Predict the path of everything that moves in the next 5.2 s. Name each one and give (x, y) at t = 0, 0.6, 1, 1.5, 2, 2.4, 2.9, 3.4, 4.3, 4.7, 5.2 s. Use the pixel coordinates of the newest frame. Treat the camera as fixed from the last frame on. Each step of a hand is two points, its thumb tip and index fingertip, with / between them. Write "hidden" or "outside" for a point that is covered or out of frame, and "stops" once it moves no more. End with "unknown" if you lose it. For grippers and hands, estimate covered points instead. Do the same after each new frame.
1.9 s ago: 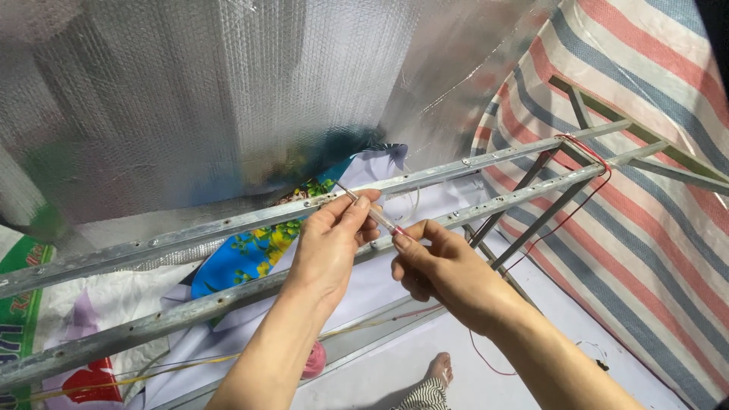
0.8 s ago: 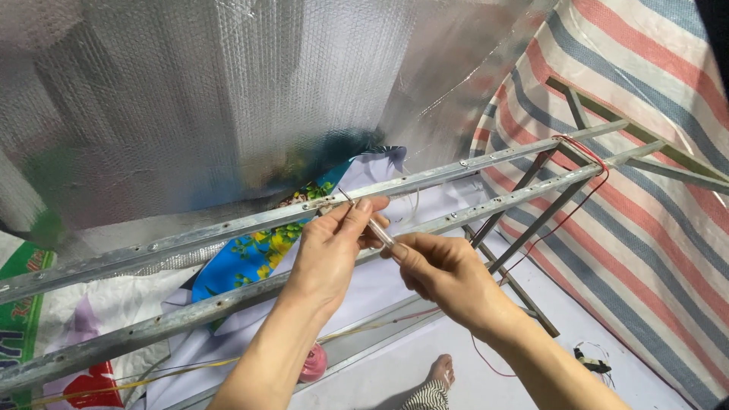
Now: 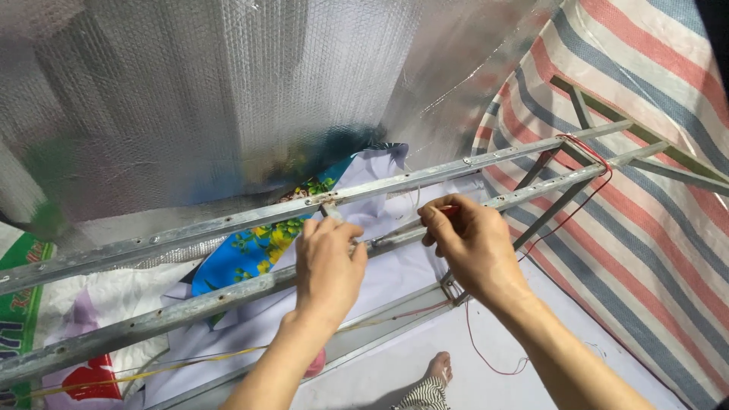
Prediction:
clear screwdriver with red cap: (415, 223) (406, 224) (405, 226) (401, 222) (415, 228) (399, 224) (382, 212) (379, 210) (383, 204) (379, 213) (379, 216)
left hand: (360, 249)/(360, 237) (371, 259)/(368, 242) (371, 256)/(369, 243) (372, 254)/(369, 241) (370, 256)/(368, 242) (373, 254)/(369, 236) (390, 224)/(394, 215) (385, 226)/(382, 216) (393, 219)/(381, 212) (384, 224)/(389, 224) (387, 227)/(386, 221)
right hand: (426, 214)/(420, 215) (416, 213)/(413, 215) (413, 217)/(410, 216) (407, 214)/(404, 207) (429, 221)/(428, 223) (410, 213)/(407, 213) (390, 203)/(388, 202) (377, 189)/(379, 190) (385, 187)/(382, 192) (385, 188)/(377, 198) (383, 195)/(385, 205)

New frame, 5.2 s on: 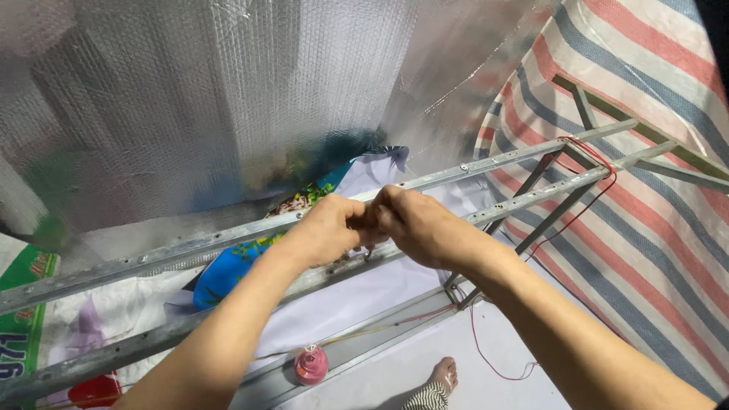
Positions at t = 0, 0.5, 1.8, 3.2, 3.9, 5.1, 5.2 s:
clear screwdriver with red cap: (371, 231) (374, 226) (373, 230) hidden (417, 215) (431, 219) (432, 222)
left hand: (381, 241)/(379, 234) (387, 236)/(377, 231) (385, 239)/(382, 228) (388, 242)/(385, 241) (366, 259)/(363, 255) (368, 259)/(366, 254) (367, 262)/(361, 263)
right hand: (374, 211)/(377, 220) (374, 208)/(374, 213) (374, 207)/(381, 210) (377, 205)/(373, 214) (435, 189)/(425, 205) (455, 194)/(443, 210) (456, 197)/(444, 213)

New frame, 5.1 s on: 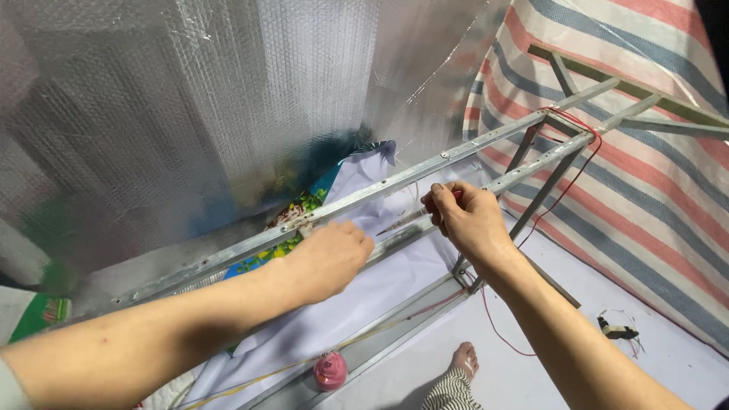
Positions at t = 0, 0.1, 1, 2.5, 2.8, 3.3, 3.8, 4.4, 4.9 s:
clear screwdriver with red cap: (413, 215) (415, 218) (442, 217) (459, 222) (460, 217) (442, 210) (443, 211) (396, 239) (387, 242)
left hand: (359, 263)/(357, 257) (358, 265)/(353, 267) (354, 272)/(344, 267) (364, 271)/(350, 257) (352, 274)/(336, 265) (357, 272)/(340, 263) (348, 257)/(344, 252) (347, 277)/(341, 260) (352, 275)/(349, 263)
right hand: (433, 186)/(424, 204) (434, 189)/(426, 206) (465, 195)/(455, 209) (481, 200)/(469, 212) (484, 193)/(472, 208) (465, 185)/(455, 201) (463, 187)/(452, 206) (398, 222)/(401, 237) (392, 224)/(396, 239)

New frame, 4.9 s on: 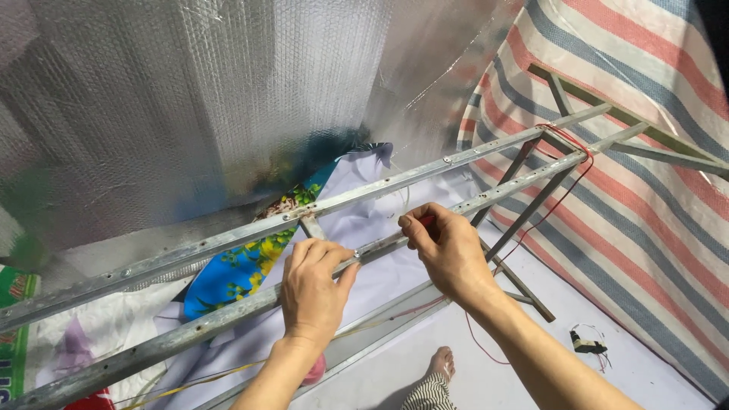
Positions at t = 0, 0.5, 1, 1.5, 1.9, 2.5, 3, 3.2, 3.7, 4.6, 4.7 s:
clear screwdriver with red cap: (396, 236) (389, 231) (386, 231) (381, 229) (379, 231) (374, 228) (371, 226) (375, 227) stops
right hand: (403, 218)/(405, 233) (394, 216)/(398, 227) (390, 216)/(396, 226) (381, 211)/(395, 220) (379, 213)/(394, 226) (368, 206)/(381, 223) (367, 214)/(371, 224) (372, 211)/(377, 225) (382, 208)/(390, 231) (372, 215)/(386, 225) (367, 219)/(374, 220)

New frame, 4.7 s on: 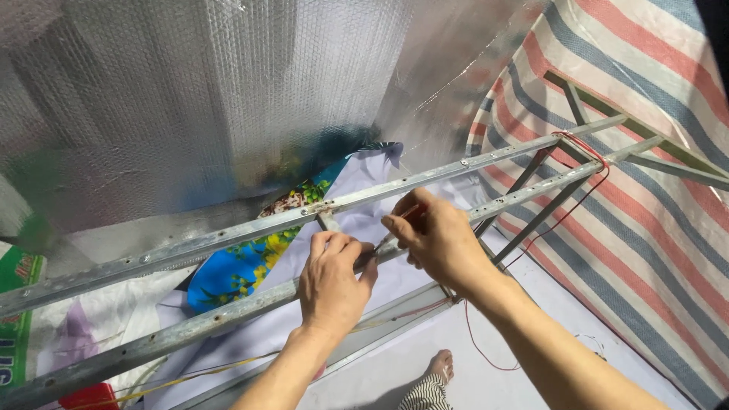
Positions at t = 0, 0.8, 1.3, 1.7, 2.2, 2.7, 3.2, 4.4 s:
right hand: (387, 219)/(393, 219) (385, 213)/(396, 237) (390, 228)/(386, 227) (386, 214)/(391, 227) (390, 232)/(386, 234) (375, 205)/(385, 223) (392, 223)/(390, 227) (377, 214)/(386, 236)

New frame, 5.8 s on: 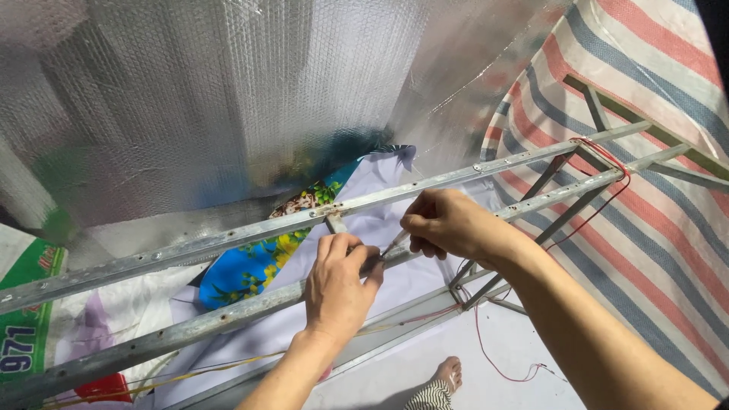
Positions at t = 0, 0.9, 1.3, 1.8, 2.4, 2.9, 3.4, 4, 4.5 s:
clear screwdriver with red cap: (403, 233) (429, 228) (435, 230) (434, 232) (446, 235) stops
left hand: (381, 266)/(376, 257) (376, 256)/(374, 257) (384, 255)/(371, 246) (375, 252)/(370, 259) (384, 257)/(377, 243) (381, 255)/(381, 256) (383, 256)/(389, 233) (380, 254)/(387, 253) (385, 265)/(381, 253)
right hand: (405, 224)/(411, 234) (433, 227)/(429, 228) (440, 230)/(435, 230) (438, 234)/(432, 234) (449, 241)/(444, 241) (446, 247)/(439, 246) (443, 243)/(437, 243) stops

